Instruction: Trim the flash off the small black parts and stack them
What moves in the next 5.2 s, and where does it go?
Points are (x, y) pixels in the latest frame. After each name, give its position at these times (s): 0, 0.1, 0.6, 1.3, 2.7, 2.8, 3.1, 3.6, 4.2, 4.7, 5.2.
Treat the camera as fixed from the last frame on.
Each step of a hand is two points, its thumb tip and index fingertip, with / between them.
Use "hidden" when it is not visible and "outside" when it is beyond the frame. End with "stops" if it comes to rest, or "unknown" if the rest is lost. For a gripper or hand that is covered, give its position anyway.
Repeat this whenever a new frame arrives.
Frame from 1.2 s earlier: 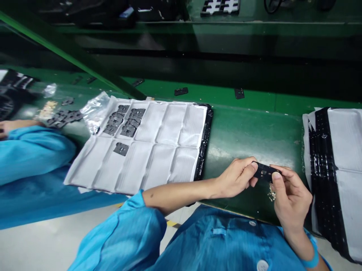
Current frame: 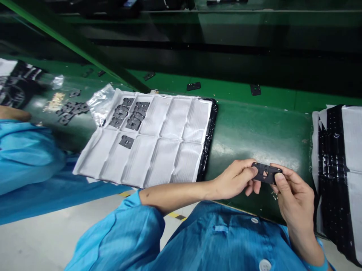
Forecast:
small flat black plastic part: (266, 173) (266, 173) (265, 176) (351, 124) hidden hidden hidden hidden hidden hidden hidden
small flat black plastic part: (256, 90) (256, 90) (256, 90) (256, 90) (256, 90) (256, 90) (313, 82) (332, 178) (291, 170) (289, 172) (288, 172)
left hand: (260, 170)/(256, 181) (259, 169)/(256, 182) (260, 168)/(256, 183) (359, 119)/(346, 122) unknown
right hand: (274, 174)/(271, 167) (274, 174)/(271, 167) (275, 173)/(267, 172) (295, 182)/(293, 172) (272, 187)/(263, 189) (270, 186)/(261, 188) (270, 185)/(261, 186) (321, 169)/(298, 158) (297, 173)/(288, 168) (297, 170)/(283, 171) (293, 173)/(280, 169)

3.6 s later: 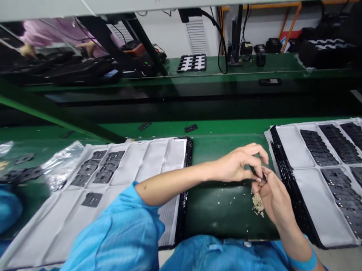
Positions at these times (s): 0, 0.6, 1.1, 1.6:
small flat black plastic part: (261, 176) (249, 180) (251, 183) (251, 183)
left hand: (262, 177)/(259, 178) (246, 185)/(238, 188) stops
right hand: (268, 173)/(256, 169) (254, 181)/(249, 179) (254, 179)/(247, 182) (255, 181)/(246, 181)

